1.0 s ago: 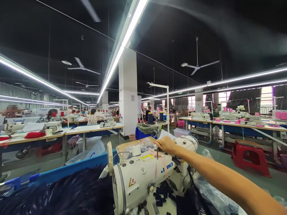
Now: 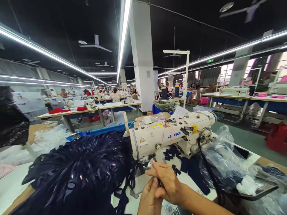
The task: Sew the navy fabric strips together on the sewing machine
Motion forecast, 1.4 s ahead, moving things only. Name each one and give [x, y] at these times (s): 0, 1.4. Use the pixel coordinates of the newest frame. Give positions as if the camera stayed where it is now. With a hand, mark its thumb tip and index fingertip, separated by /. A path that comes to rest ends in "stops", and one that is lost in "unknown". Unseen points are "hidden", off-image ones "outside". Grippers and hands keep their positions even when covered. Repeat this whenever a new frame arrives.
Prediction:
metal bobbin case: [158, 182] [150, 190]
left hand: [159, 179]/[161, 175] [152, 192]/[150, 185]
right hand: [159, 200]/[153, 163] [156, 175]/[155, 181]

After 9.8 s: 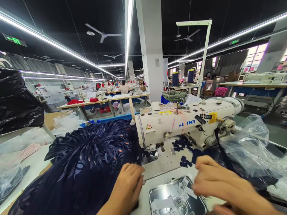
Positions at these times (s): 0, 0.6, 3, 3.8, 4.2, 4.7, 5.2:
navy fabric strap: [139, 159] [148, 156] [146, 158] [149, 156] stops
left hand: [142, 176]/[148, 174] [142, 157]/[145, 155] [145, 176]/[151, 163] [140, 171]/[151, 164] [139, 170]/[150, 164] [138, 168]/[150, 162] [137, 168]/[151, 161]
right hand: [194, 198]/[182, 190] [156, 154]/[153, 153] [172, 80]/[177, 86] [155, 159]/[151, 161] [155, 160]/[152, 162] stops

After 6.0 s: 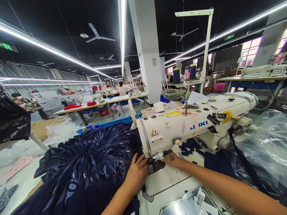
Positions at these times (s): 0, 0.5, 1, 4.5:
navy fabric strap: [151, 162] [152, 164] [153, 164] [144, 179]
left hand: [149, 169]/[152, 168] [149, 167]/[150, 164] [148, 168]/[150, 165] [117, 196]/[122, 198]
right hand: [158, 155]/[155, 154] [161, 159]/[159, 165] [160, 162]/[158, 163] [165, 158]/[161, 164]

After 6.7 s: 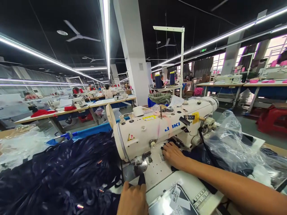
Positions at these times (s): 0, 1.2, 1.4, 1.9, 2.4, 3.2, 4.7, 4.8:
small navy fabric tab: hidden hidden hidden [150, 172] [139, 169] [139, 171] [137, 169] [137, 169]
left hand: [140, 194]/[143, 197] [133, 201]/[145, 190] [135, 204]/[145, 192] [138, 204]/[146, 189] [140, 204]/[145, 190] [138, 205]/[145, 192] [139, 188]/[144, 181] [139, 186]/[144, 180]
right hand: [165, 153]/[165, 156] [168, 162]/[166, 160] [167, 162]/[165, 164] [151, 176]/[153, 177] [146, 172]/[143, 174] [144, 172]/[142, 172] [146, 170]/[139, 170] [146, 170]/[140, 170]

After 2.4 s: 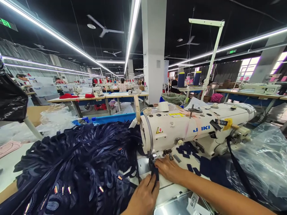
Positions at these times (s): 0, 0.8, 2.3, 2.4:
left hand: [153, 195]/[159, 183] [151, 195]/[158, 185] [153, 179]/[158, 175] [153, 178]/[158, 174]
right hand: [160, 167]/[157, 168] [158, 166]/[155, 166] [161, 165]/[153, 163] [161, 165]/[154, 163]

